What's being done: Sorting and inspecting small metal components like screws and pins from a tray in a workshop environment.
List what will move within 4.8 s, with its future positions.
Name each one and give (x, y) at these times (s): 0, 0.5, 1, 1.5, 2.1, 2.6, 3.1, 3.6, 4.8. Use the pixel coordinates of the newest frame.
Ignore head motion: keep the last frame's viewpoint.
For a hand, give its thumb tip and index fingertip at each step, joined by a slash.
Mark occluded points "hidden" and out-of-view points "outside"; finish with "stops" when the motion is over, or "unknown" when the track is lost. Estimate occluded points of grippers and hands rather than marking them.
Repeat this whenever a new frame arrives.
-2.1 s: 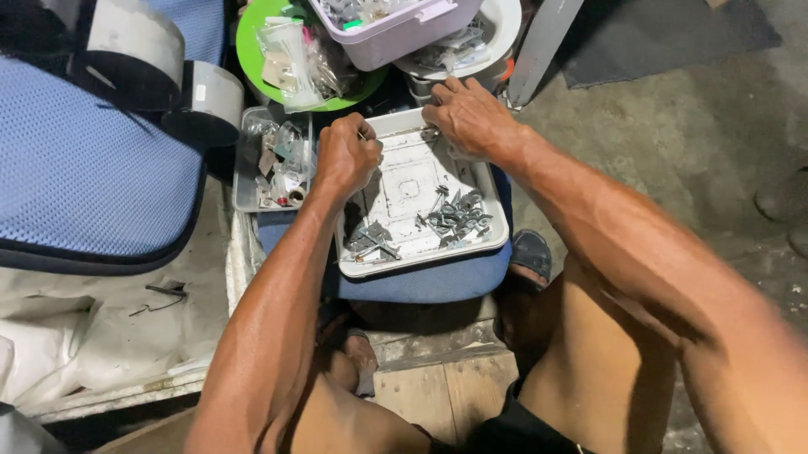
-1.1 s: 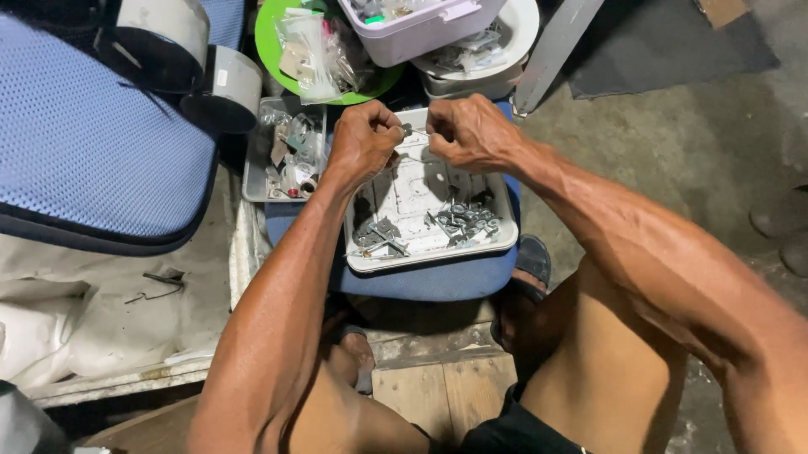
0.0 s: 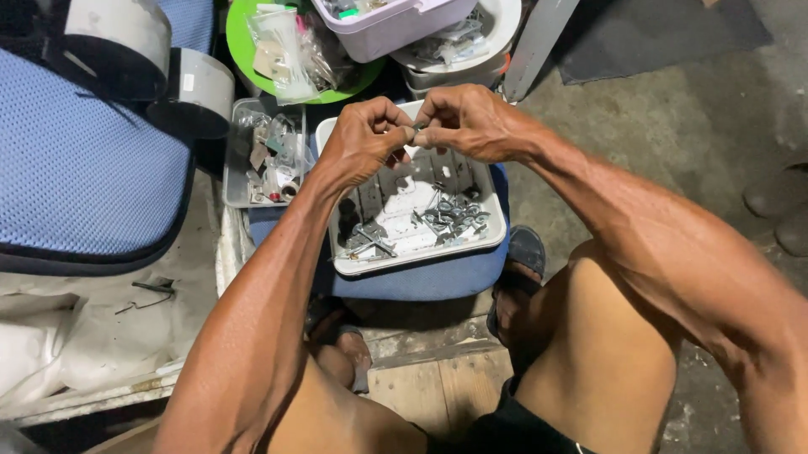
metal roofing nail: (415, 129) (456, 156) hidden hidden hidden hidden hidden hidden hidden
metal roofing nail: hidden (440, 134) (446, 132) (434, 139) (405, 136) (412, 132) (452, 170) hidden hidden
left hand: (415, 132)/(408, 131) (353, 156)/(346, 159) (366, 150)/(381, 153) (392, 144)/(387, 146) (394, 141)/(392, 141) (405, 131)/(401, 133) (350, 127)/(363, 127) (347, 146)/(352, 143) (394, 143)/(395, 148)
right hand: (414, 141)/(423, 136) (451, 155)/(467, 162) (454, 115)/(470, 148) (446, 112)/(444, 109) (417, 134)/(418, 136) (421, 132)/(422, 121) (442, 165)/(466, 161) (429, 153)/(410, 135) (413, 140)/(407, 133)

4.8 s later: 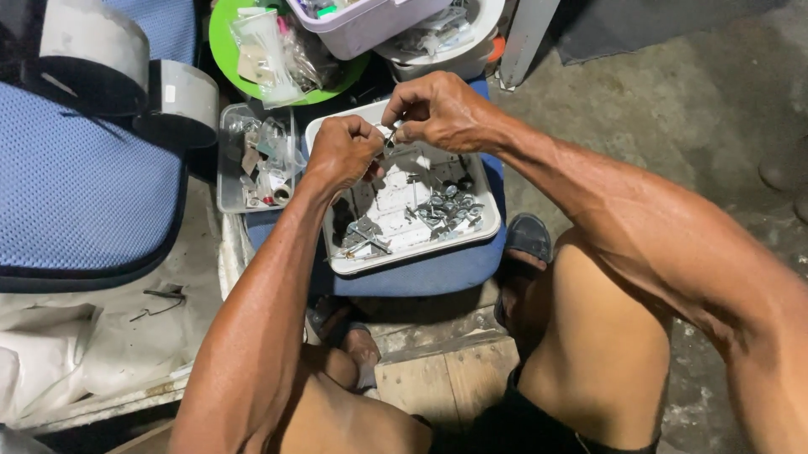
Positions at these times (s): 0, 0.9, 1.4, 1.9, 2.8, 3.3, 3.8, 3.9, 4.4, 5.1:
metal roofing nail: (390, 139) (391, 136) (434, 183) (433, 193) hidden hidden hidden hidden hidden hidden
metal roofing nail: hidden hidden hidden hidden (447, 189) (436, 159) (432, 141) (428, 137) (418, 143) hidden
left hand: (381, 138)/(381, 144) (387, 128)/(387, 138) (388, 196)/(389, 185) (419, 212)/(426, 200) (420, 203)/(424, 206) (433, 176)/(438, 179) (416, 147)/(425, 158) (421, 143)/(428, 154) (408, 138)/(410, 136) (371, 160)/(372, 165)
right hand: (398, 135)/(391, 128) (393, 152)/(392, 128) (429, 174)/(431, 163) (441, 196)/(445, 196) (468, 189)/(467, 192) (456, 148)/(441, 146) (441, 133)/(429, 121) (436, 133)/(421, 126) (427, 138)/(428, 132) (422, 191)/(415, 195)

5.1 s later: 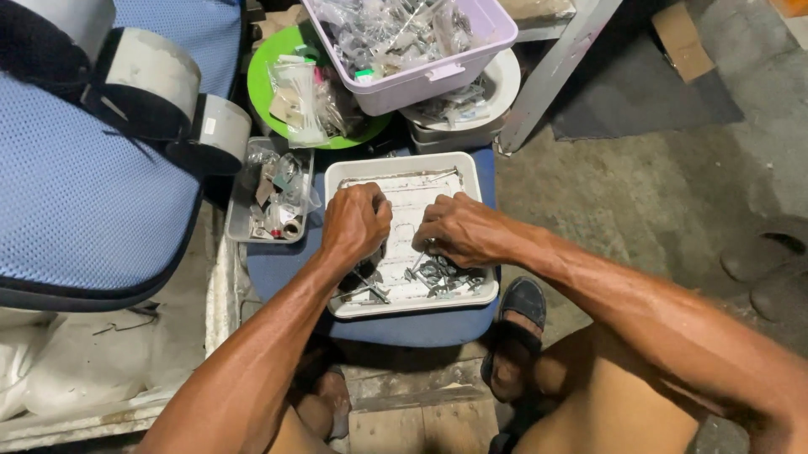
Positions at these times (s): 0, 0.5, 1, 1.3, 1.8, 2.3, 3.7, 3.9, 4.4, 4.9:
metal roofing nail: (418, 261) (429, 213) (428, 195) (430, 195) (450, 184) (443, 176) hidden hidden hidden hidden
metal roofing nail: hidden hidden hidden hidden hidden (453, 230) (429, 204) (431, 215) (430, 192) hidden
left hand: (384, 209)/(383, 214) (409, 220)/(414, 222) (410, 206)/(413, 208) (424, 196)/(420, 193) (399, 206)/(387, 201) (393, 227)/(400, 221) (411, 213)/(413, 220) (412, 213)/(417, 221) (429, 196)/(422, 184) (400, 228)/(401, 233)
right hand: (431, 246)/(424, 248) (439, 211)/(439, 204) (432, 199)/(429, 186) (423, 198)/(425, 191) (455, 186)/(453, 184) (466, 236)/(465, 236) (440, 203)/(431, 193) (441, 212)/(434, 199) (426, 192)/(423, 190) (454, 215)/(449, 219)

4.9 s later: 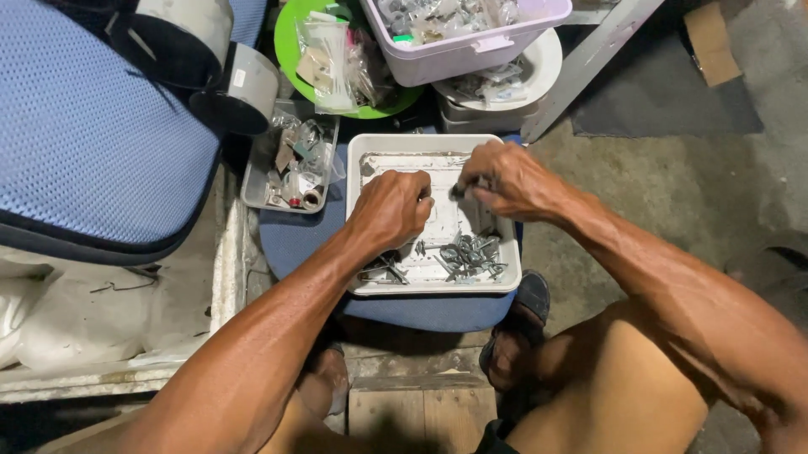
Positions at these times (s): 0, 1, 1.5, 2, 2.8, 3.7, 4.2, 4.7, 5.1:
metal roofing nail: hidden hidden hidden hidden (461, 196) (459, 161) (479, 153) (464, 164) (460, 168)
left hand: (423, 208)/(422, 213) (439, 191)/(444, 193) (438, 190)/(445, 192) (410, 208)/(415, 218) (417, 194)/(426, 185) (451, 171)/(449, 165) (462, 157)/(459, 154) (432, 171)/(424, 170) (445, 173)/(440, 168)
right hand: (479, 200)/(474, 203) (451, 181)/(454, 180) (453, 190)/(449, 181) (462, 213)/(462, 212) (476, 210)/(474, 209) (466, 160)/(471, 166) (471, 165)/(466, 147) (483, 175)/(481, 164) (467, 168)/(456, 141)

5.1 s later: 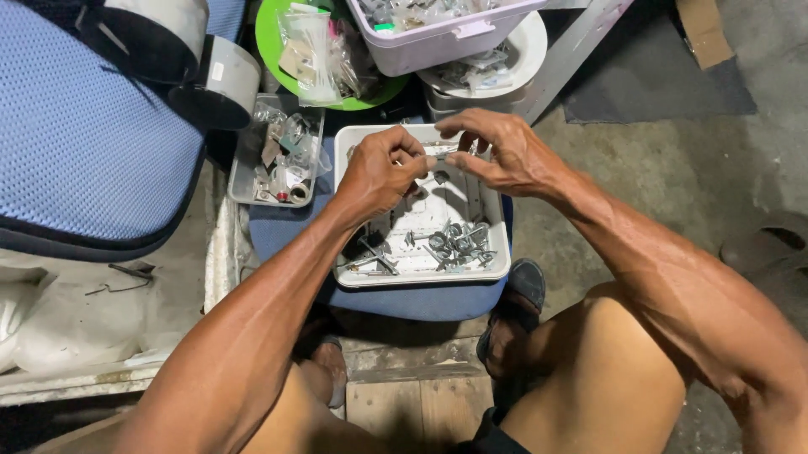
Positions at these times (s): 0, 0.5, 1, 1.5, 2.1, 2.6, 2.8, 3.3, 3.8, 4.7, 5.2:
metal roofing nail: (441, 156) (460, 149) (462, 148) hidden hidden hidden hidden hidden hidden hidden hidden
metal roofing nail: hidden hidden (435, 243) (454, 185) (436, 178) (425, 177) (431, 184) (464, 183) (462, 175) hidden hidden
metal roofing nail: hidden hidden hidden hidden hidden hidden hidden hidden hidden (430, 188) (452, 180)
left hand: (429, 163)/(423, 158) (441, 214)/(448, 201) (391, 210)/(387, 208) (435, 202)/(443, 193) (416, 186)/(415, 184) (430, 186)/(428, 178) (431, 197)/(431, 184) (410, 197)/(411, 179) (427, 243)/(427, 237) (431, 181)/(429, 177) (431, 182)/(435, 187)
right hand: (449, 157)/(437, 130) (480, 152)/(477, 149) (438, 245)/(440, 236) (469, 174)/(459, 172) (452, 175)/(445, 167) (429, 187)/(423, 181) (433, 189)/(428, 187) (475, 183)/(469, 185) (471, 183)/(466, 181) (435, 192)/(434, 181) (456, 195)/(454, 173)

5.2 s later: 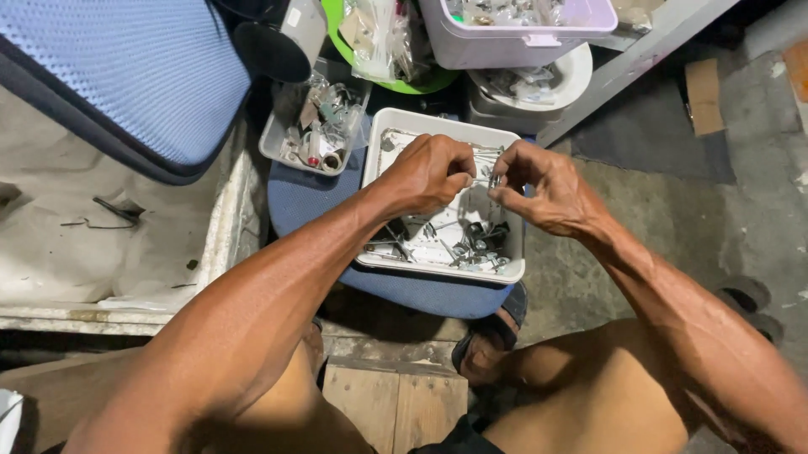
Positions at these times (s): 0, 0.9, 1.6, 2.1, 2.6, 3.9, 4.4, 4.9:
metal roofing nail: hidden hidden (487, 151) (472, 179) (493, 163) hidden hidden hidden
metal roofing nail: hidden hidden hidden hidden hidden (505, 169) (493, 187) (506, 160)
left hand: (468, 178)/(471, 184) (439, 166)/(436, 160) (465, 170)/(470, 176) (457, 182)/(465, 191) (494, 160)/(489, 155) (474, 178)/(477, 186) (471, 187)/(471, 197) (502, 159)/(491, 146)
right hand: (493, 196)/(494, 174) (490, 189)/(488, 180) (497, 158)/(490, 138) (480, 180)/(475, 175) (490, 162)/(499, 150) (515, 172)/(509, 158) (500, 191)/(499, 181) (504, 163)/(503, 154)

